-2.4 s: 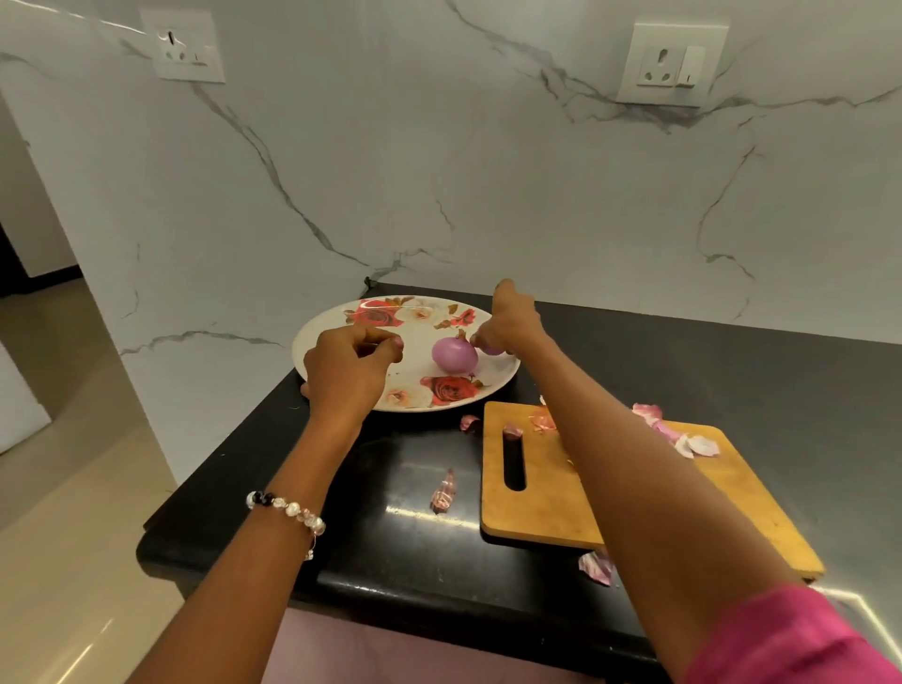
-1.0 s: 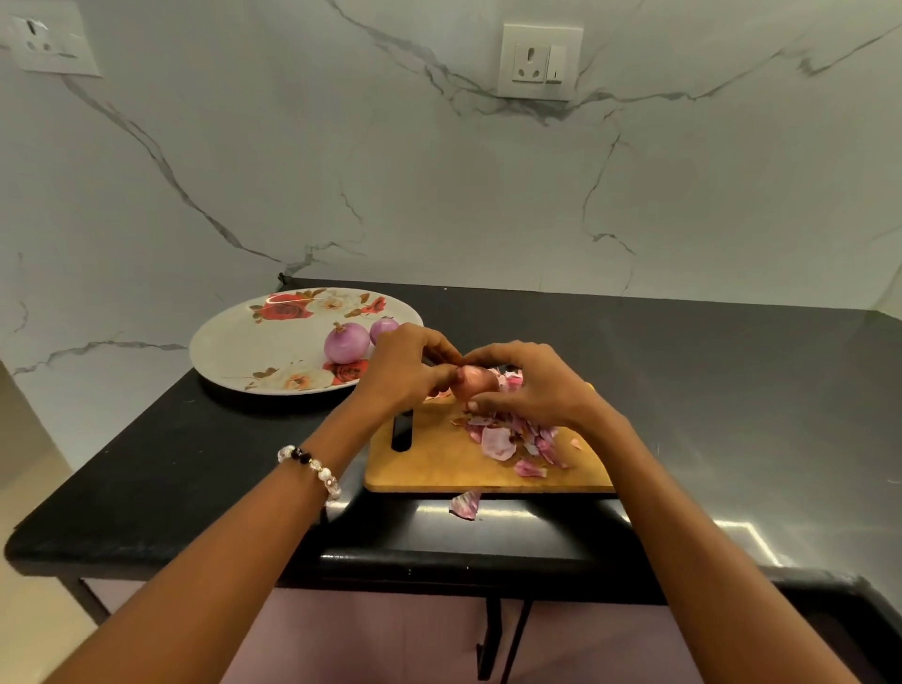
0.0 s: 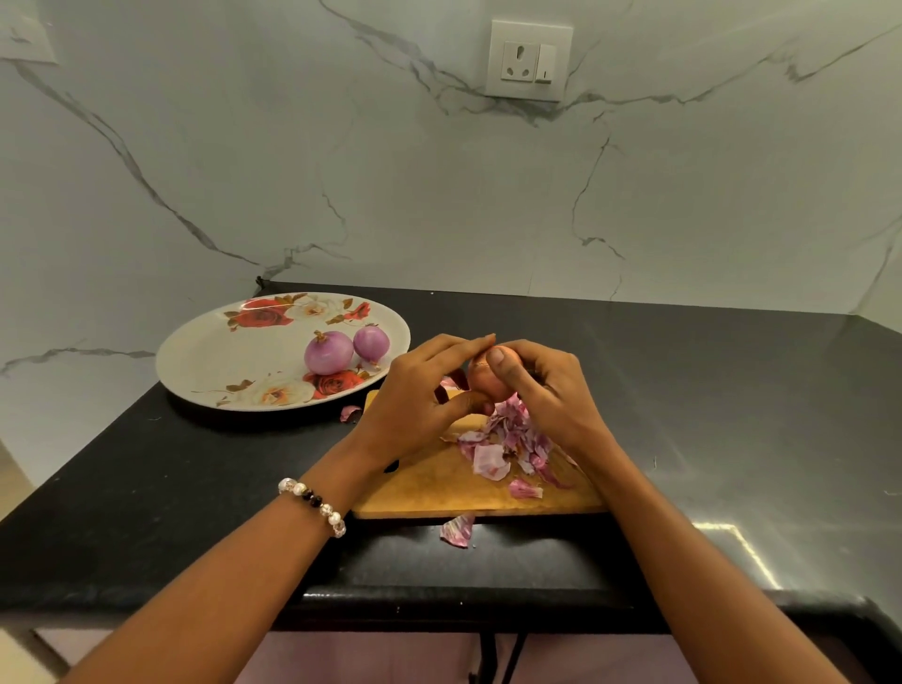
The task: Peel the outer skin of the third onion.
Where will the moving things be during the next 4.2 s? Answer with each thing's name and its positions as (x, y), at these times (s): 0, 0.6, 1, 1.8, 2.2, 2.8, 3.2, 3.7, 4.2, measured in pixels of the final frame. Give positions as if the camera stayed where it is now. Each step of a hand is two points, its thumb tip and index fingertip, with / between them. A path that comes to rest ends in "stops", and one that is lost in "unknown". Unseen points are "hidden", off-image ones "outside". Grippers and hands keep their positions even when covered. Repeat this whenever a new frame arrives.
orange-skinned onion: (490, 375) (487, 354) (481, 358) (495, 356) stops
left hand: (492, 391)/(490, 332) (472, 362)/(473, 314) (469, 364)/(464, 323) (466, 357)/(475, 319) (468, 361)/(474, 328) (468, 363)/(470, 333) (455, 356)/(466, 331) (468, 361)/(469, 340) (470, 352)/(474, 321)
right hand: (496, 350)/(482, 353) (477, 379)/(486, 329) (470, 389)/(480, 331) (482, 376)/(491, 329) (484, 377)/(485, 332) (479, 381)/(483, 335) (482, 380)/(482, 336) (477, 384)/(478, 341) (497, 354)/(482, 332)

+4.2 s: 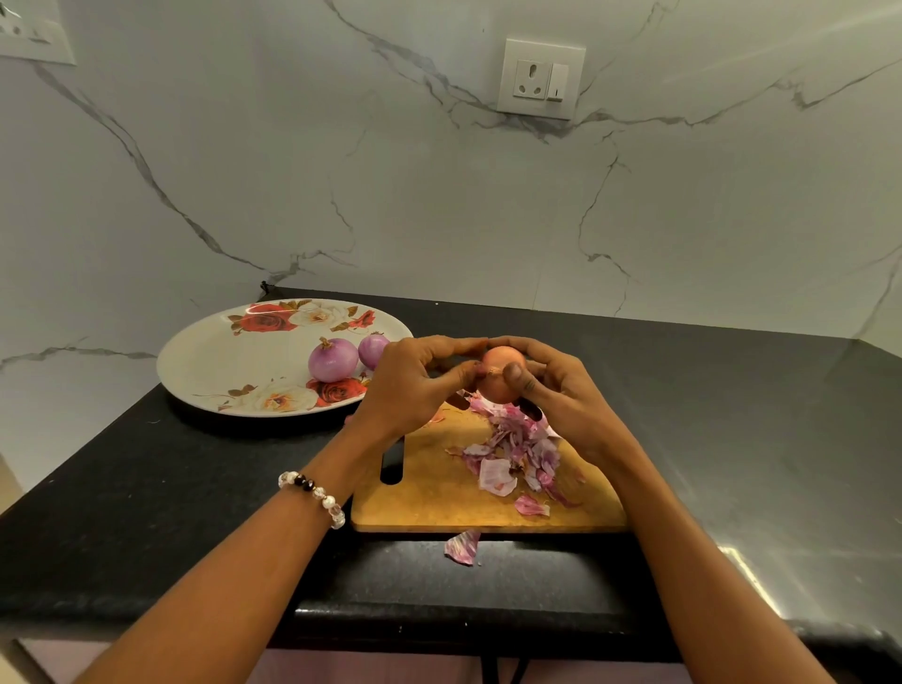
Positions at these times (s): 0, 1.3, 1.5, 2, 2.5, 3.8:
left hand: (479, 364)/(483, 333) (482, 374)/(484, 356) (477, 370)/(481, 357) (483, 366)/(482, 348) (474, 371)/(469, 367) (484, 370)/(477, 360)
right hand: (506, 367)/(490, 344) (514, 349)/(484, 353) (508, 346)/(478, 357) (522, 340)/(491, 347) stops

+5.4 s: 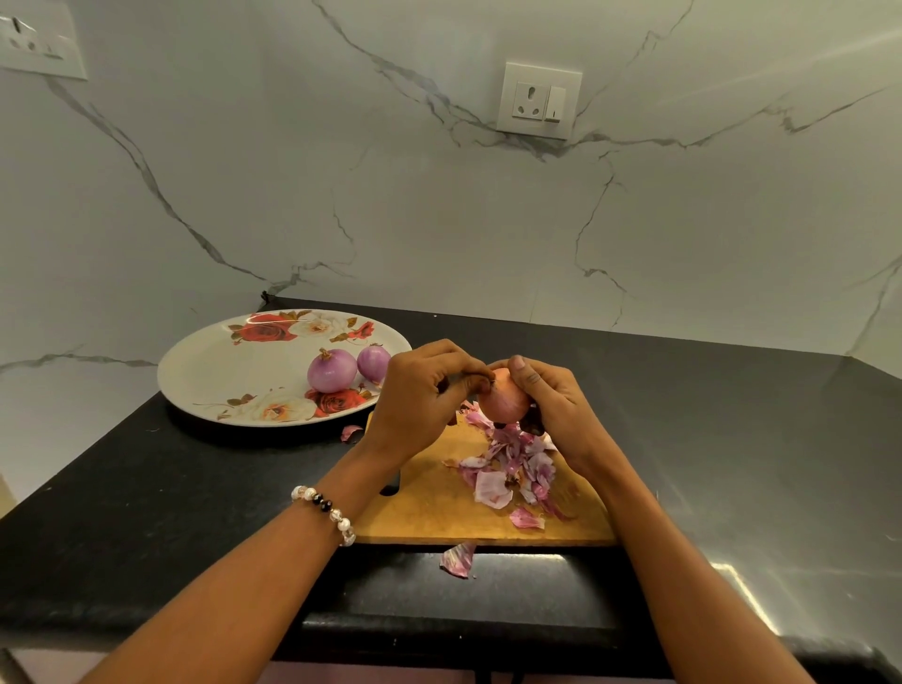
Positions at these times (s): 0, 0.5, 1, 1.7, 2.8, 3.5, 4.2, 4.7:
orange-skinned onion: (503, 395) (496, 396) (498, 392) (521, 373) (507, 381) (529, 374) (510, 382) (507, 381)
left hand: (479, 371)/(485, 361) (470, 364)/(476, 362) (478, 372)/(483, 366) (464, 359)/(464, 353) (494, 380)/(474, 376) (481, 366)/(483, 355) (505, 391)/(491, 375) (501, 392)/(489, 390)
right hand: (517, 364)/(485, 371) (508, 367)/(480, 370) (504, 363)/(484, 361) (539, 346)/(514, 346) (513, 358)/(500, 353) (549, 342)/(515, 351) (521, 349)/(490, 375) (523, 349)/(491, 372)

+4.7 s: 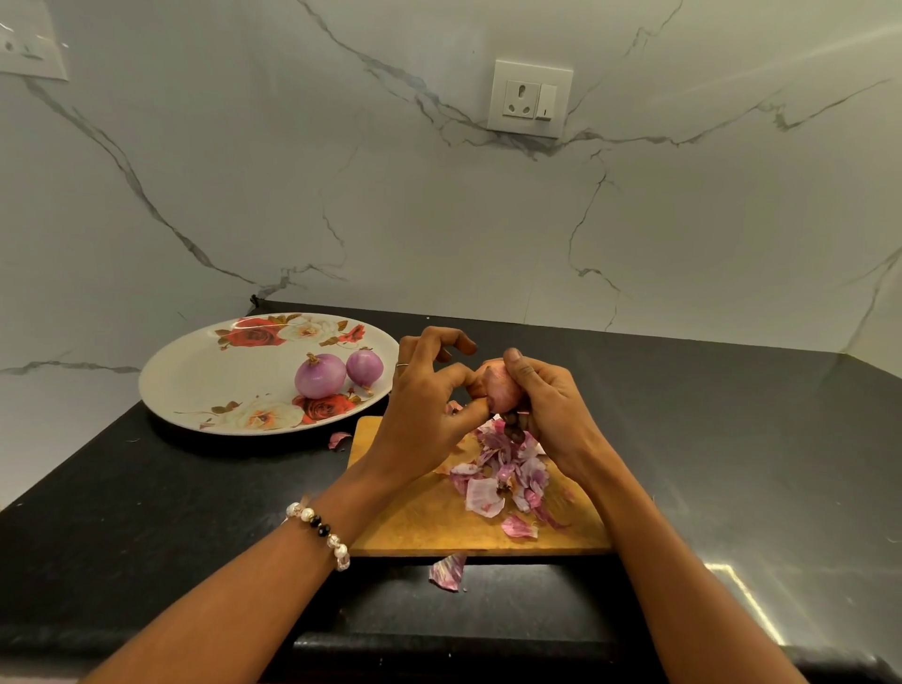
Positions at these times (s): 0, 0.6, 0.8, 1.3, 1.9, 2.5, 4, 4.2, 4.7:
orange-skinned onion: (499, 385) (522, 371) (517, 374) (493, 379) (491, 379) (509, 370) (495, 379) (505, 371) (499, 377)
left hand: (492, 397)/(481, 395) (464, 387)/(468, 376) (485, 386)/(478, 375) (486, 382)/(473, 370) (482, 382)/(471, 374) (479, 388)/(475, 372) (475, 386)/(471, 379) (456, 377)/(462, 371) (486, 386)/(472, 352)
right hand: (514, 352)/(483, 375) (542, 341)/(517, 361) (538, 344)/(511, 362) (513, 358)/(485, 364) (506, 363)/(487, 364) (528, 350)/(508, 359) (506, 369)/(493, 353) (518, 361)/(502, 349) (511, 365)/(499, 345)

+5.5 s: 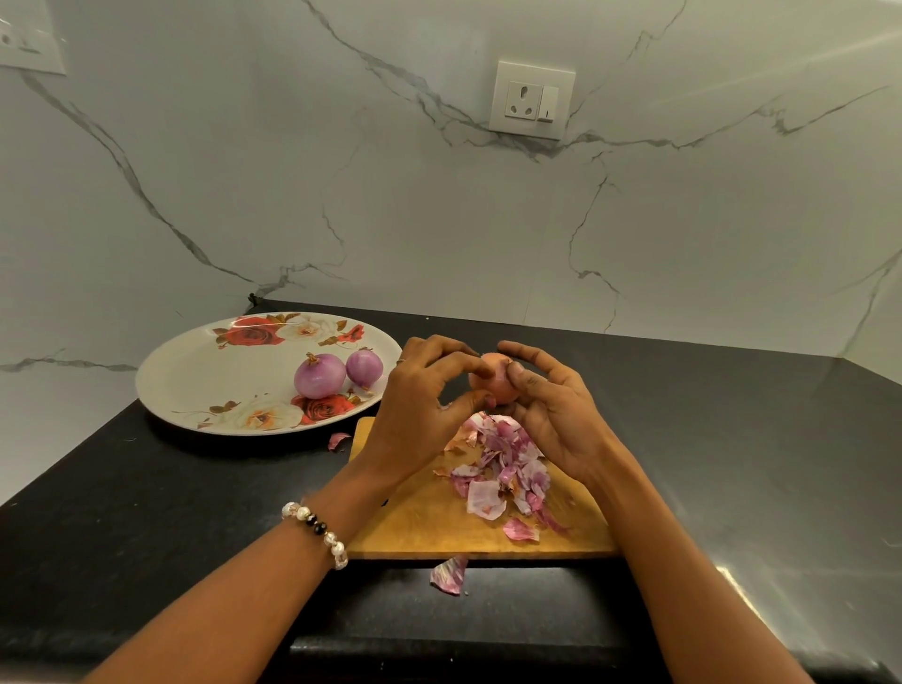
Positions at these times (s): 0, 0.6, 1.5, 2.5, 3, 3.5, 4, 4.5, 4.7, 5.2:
left hand: (492, 389)/(486, 364) (484, 389)/(476, 376) (450, 388)/(468, 372) (488, 383)/(480, 361) (485, 387)/(474, 375) (472, 393)/(474, 380) (454, 367)/(459, 367) (483, 388)/(478, 372) (492, 393)/(486, 373) (489, 393)/(488, 366)
right hand: (512, 369)/(499, 347) (501, 378)/(487, 355) (512, 369)/(497, 351) (511, 365)/(490, 357) (497, 374)/(482, 367) (495, 378)/(478, 378) (512, 364)/(496, 367) (508, 369)/(498, 365) (499, 372)/(496, 368) (511, 368)/(502, 365)

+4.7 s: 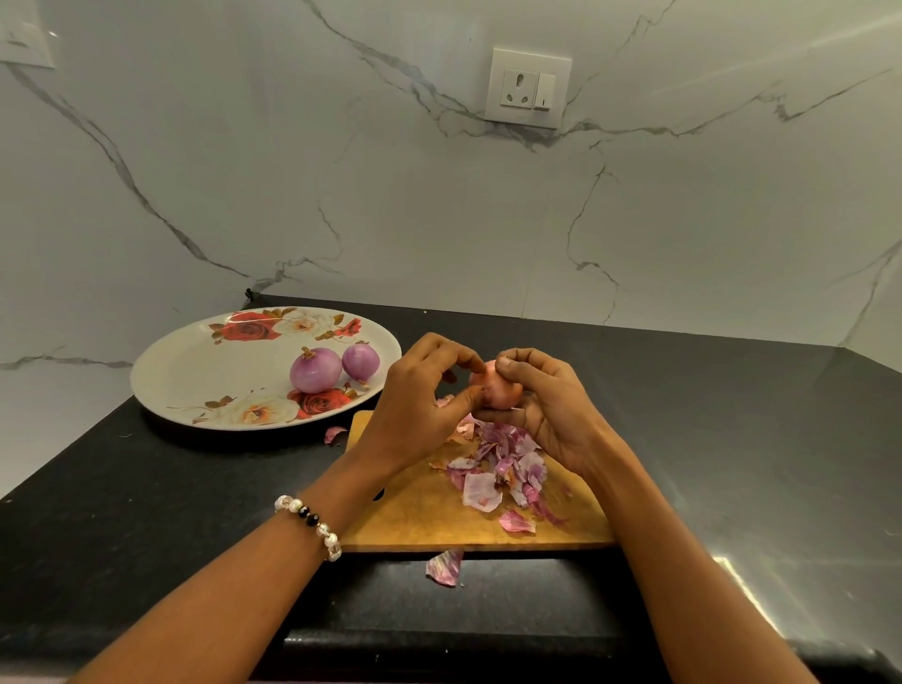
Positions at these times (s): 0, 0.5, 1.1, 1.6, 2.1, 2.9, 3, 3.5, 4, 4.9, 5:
left hand: (488, 386)/(482, 366) (485, 386)/(483, 358) (470, 391)/(479, 379) (455, 382)/(472, 374) (478, 384)/(475, 367) (485, 391)/(474, 377) (485, 391)/(474, 381) (483, 383)/(476, 383) (478, 374)/(481, 355) (481, 385)/(476, 375) (480, 386)/(476, 377)
right hand: (496, 364)/(492, 361) (507, 359)/(498, 358) (495, 374)/(494, 364) (510, 361)/(502, 359) (512, 356)/(503, 356) (497, 370)/(491, 362) (496, 372)/(491, 364) (497, 371)/(488, 360) (507, 362)/(490, 363) (498, 371)/(487, 363) (498, 371)/(484, 363)

